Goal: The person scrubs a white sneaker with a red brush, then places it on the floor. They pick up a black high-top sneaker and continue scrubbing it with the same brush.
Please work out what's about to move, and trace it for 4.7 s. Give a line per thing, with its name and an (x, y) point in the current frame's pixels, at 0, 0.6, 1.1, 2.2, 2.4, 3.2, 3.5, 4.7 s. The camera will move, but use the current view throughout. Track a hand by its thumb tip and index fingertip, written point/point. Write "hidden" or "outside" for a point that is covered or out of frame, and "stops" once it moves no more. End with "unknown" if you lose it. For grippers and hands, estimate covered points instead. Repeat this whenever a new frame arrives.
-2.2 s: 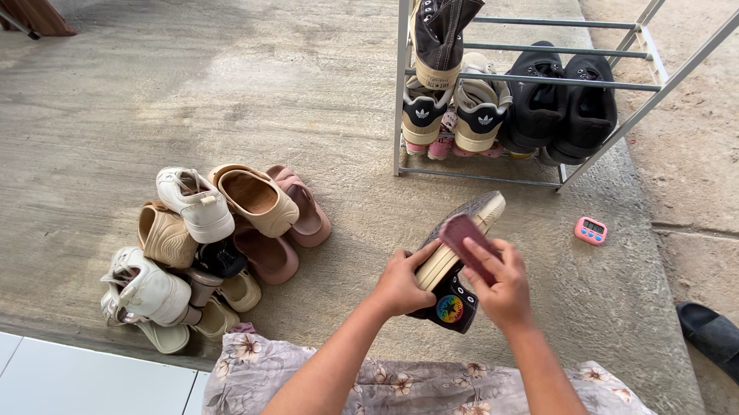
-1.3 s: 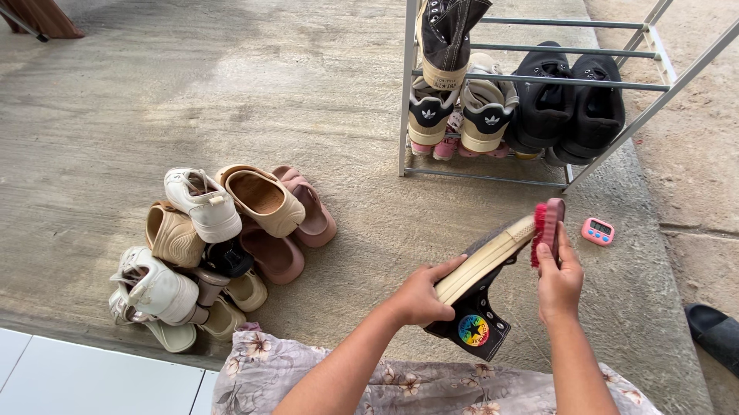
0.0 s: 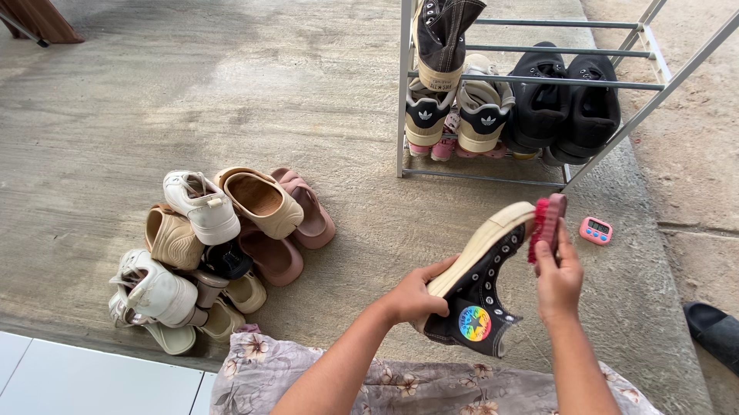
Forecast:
black high-top sneaker: (476, 288) (468, 261) (476, 263) (434, 241) (464, 260) (442, 254) (413, 238) (411, 238)
red scrub brush: (546, 228) (514, 235) (542, 243) (484, 246) (531, 240) (500, 240) (452, 259) (453, 257)
left hand: (442, 311)/(460, 256) (445, 292)/(452, 247) (444, 273)/(478, 284) (406, 245)/(451, 255) (430, 263)/(469, 281) (423, 261)/(446, 266) (402, 247)/(423, 253) (402, 245)/(420, 253)
right hand: (536, 243)/(554, 217) (510, 250)/(521, 226) (548, 249)/(538, 229) (484, 260)/(492, 237) (531, 249)/(536, 229) (493, 251)/(502, 226) (452, 288)/(454, 253) (456, 288)/(454, 253)

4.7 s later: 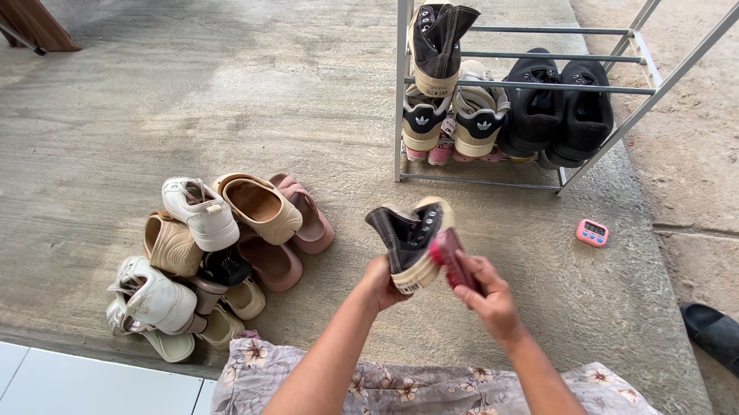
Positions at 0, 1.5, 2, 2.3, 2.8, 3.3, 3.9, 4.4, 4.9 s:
black high-top sneaker: (411, 242) (466, 256) (449, 248) (463, 264) (466, 266) (431, 237) (469, 285) (466, 279) (428, 241)
red scrub brush: (453, 261) (509, 255) (489, 259) (515, 248) (518, 250) (465, 267) (488, 250) (553, 246) (461, 262)
left hand: (402, 249)/(421, 257) (444, 271)/(450, 251) (429, 262)/(439, 252) (437, 274)/(446, 256) (444, 277)/(453, 257) (414, 250)/(418, 232) (404, 235)/(401, 229) (388, 239)/(387, 239) (421, 266)/(417, 248)
right hand: (456, 292)/(454, 257) (512, 257)/(510, 242) (494, 261)/(491, 247) (516, 253)/(521, 235) (515, 256)/(525, 237) (468, 276)/(471, 254) (490, 269)/(490, 252) (566, 246)/(561, 234) (462, 268)/(470, 240)

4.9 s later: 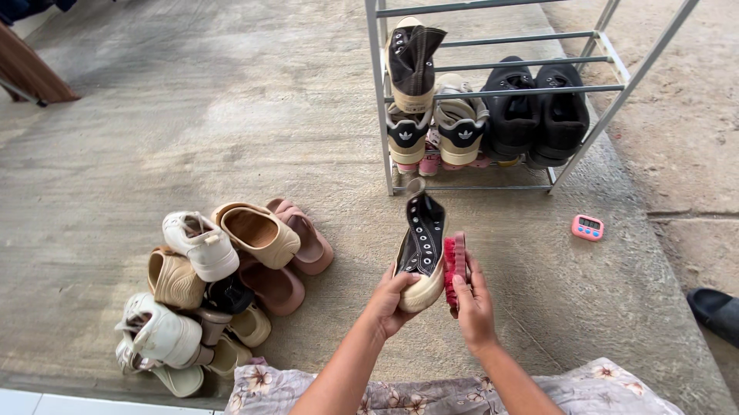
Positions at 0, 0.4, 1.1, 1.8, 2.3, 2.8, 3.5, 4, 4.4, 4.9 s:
black high-top sneaker: (421, 251) (480, 264) (467, 251) (475, 256) (429, 240) (462, 256) (490, 270) (411, 233) (482, 270) (420, 233)
red scrub brush: (455, 270) (527, 252) (525, 234) (536, 237) (468, 271) (502, 264) (551, 253) (447, 282) (541, 255) (455, 269)
left hand: (417, 276)/(412, 260) (449, 311)/(441, 270) (434, 300)/(437, 268) (438, 305)/(448, 268) (436, 288)/(409, 242) (453, 314)/(426, 255) (465, 337)/(454, 265) (421, 271)/(387, 244) (452, 330)/(448, 268) (431, 283)/(397, 235)
right hand: (456, 276)/(462, 247) (524, 253)/(535, 235) (512, 245)/(532, 217) (525, 248)/(544, 218) (474, 273)/(473, 250) (503, 263)/(506, 245) (550, 253)/(576, 239) (444, 291)/(459, 263) (547, 251)/(562, 239) (445, 292)/(458, 252)

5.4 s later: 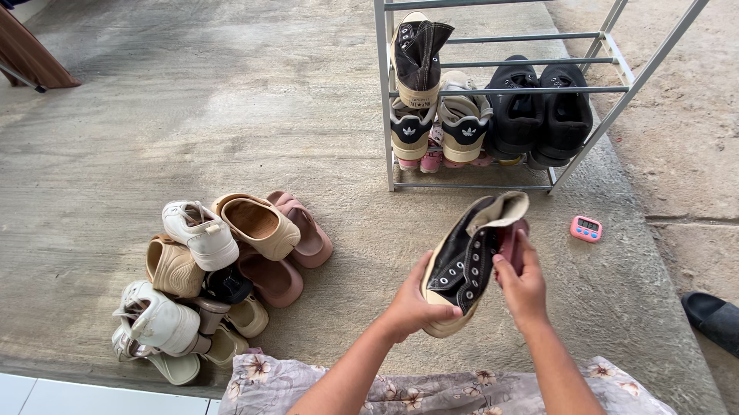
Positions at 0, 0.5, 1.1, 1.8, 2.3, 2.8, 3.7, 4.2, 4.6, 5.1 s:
black high-top sneaker: (468, 261) (419, 227) (449, 245) (477, 267) (442, 242) (493, 245) (415, 264) (431, 272) (425, 270) (445, 286)
red scrub brush: (512, 248) (455, 263) (486, 262) (534, 254) (472, 273) (517, 269) (502, 262) (463, 276) (488, 267) (464, 251)
left hand: (459, 316)/(428, 253) (428, 273)/(393, 232) (443, 299)/(422, 246) (452, 325)/(447, 259) (443, 296)/(406, 236) (460, 316)/(433, 251) (423, 275)/(386, 241) (443, 291)/(406, 240) (426, 286)/(398, 241) (451, 301)/(420, 253)
right hand: (497, 259)/(518, 234) (449, 287)/(459, 249) (490, 264)/(492, 240) (535, 250)/(545, 234) (471, 275)/(480, 251) (492, 262)/(520, 247) (484, 274)/(490, 253) (461, 290)/(451, 268) (481, 275)/(473, 259) (456, 260)/(480, 232)

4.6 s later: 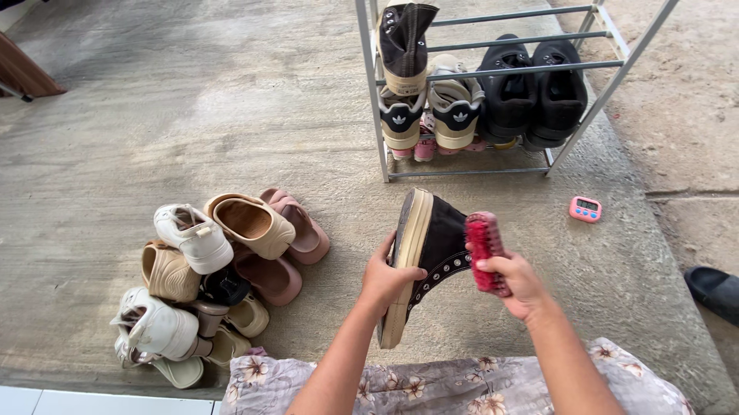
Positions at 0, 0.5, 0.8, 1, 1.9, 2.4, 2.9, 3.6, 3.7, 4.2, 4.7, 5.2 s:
black high-top sneaker: (421, 259) (442, 274) (439, 279) (436, 272) (454, 271) (449, 272) (447, 277) (439, 276) (427, 273) (427, 275) (410, 261) (442, 289)
red scrub brush: (486, 252) (461, 237) (480, 237) (518, 232) (496, 230) (489, 229) (487, 230) (469, 259) (458, 258) (453, 251) (442, 258) (483, 263)
left hand: (423, 275)/(393, 231) (449, 289)/(416, 242) (441, 287)/(419, 247) (434, 280)/(409, 242) (452, 312)/(429, 248) (448, 312)/(426, 250) (451, 312)/(426, 252) (415, 254)/(419, 240) (404, 250)/(395, 228) (407, 251)/(406, 229) (386, 239)/(378, 212) (422, 263)/(422, 236)
right hand: (479, 261)/(471, 245) (453, 248)/(476, 218) (472, 245)/(509, 221) (499, 241)/(534, 219) (488, 248)/(503, 220) (483, 245)/(497, 217) (482, 242)/(498, 215) (475, 244)/(465, 229) (462, 258)/(456, 238) (455, 261)/(456, 235) (447, 268)/(445, 242) (478, 247)/(478, 230)

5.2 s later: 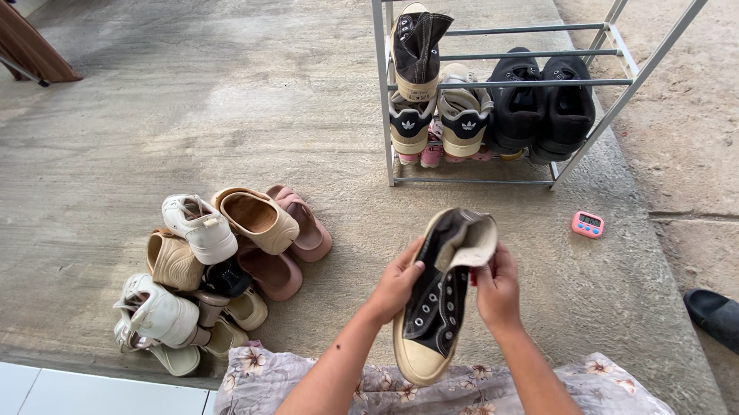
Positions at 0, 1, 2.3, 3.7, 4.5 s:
black high-top sneaker: (439, 294) (409, 272) (441, 298) (374, 246) (384, 257)
red scrub brush: (480, 271) (442, 263) (500, 244) (426, 270) (431, 267)
left hand: (420, 267)/(422, 241) (391, 247)/(408, 247) (423, 273)/(433, 252) (338, 233)/(352, 224) (345, 248)/(365, 243)
right hand: (476, 254)/(477, 238) (446, 269)/(444, 243) (514, 255)/(506, 233) (430, 270)/(425, 248) (432, 262)/(428, 247)

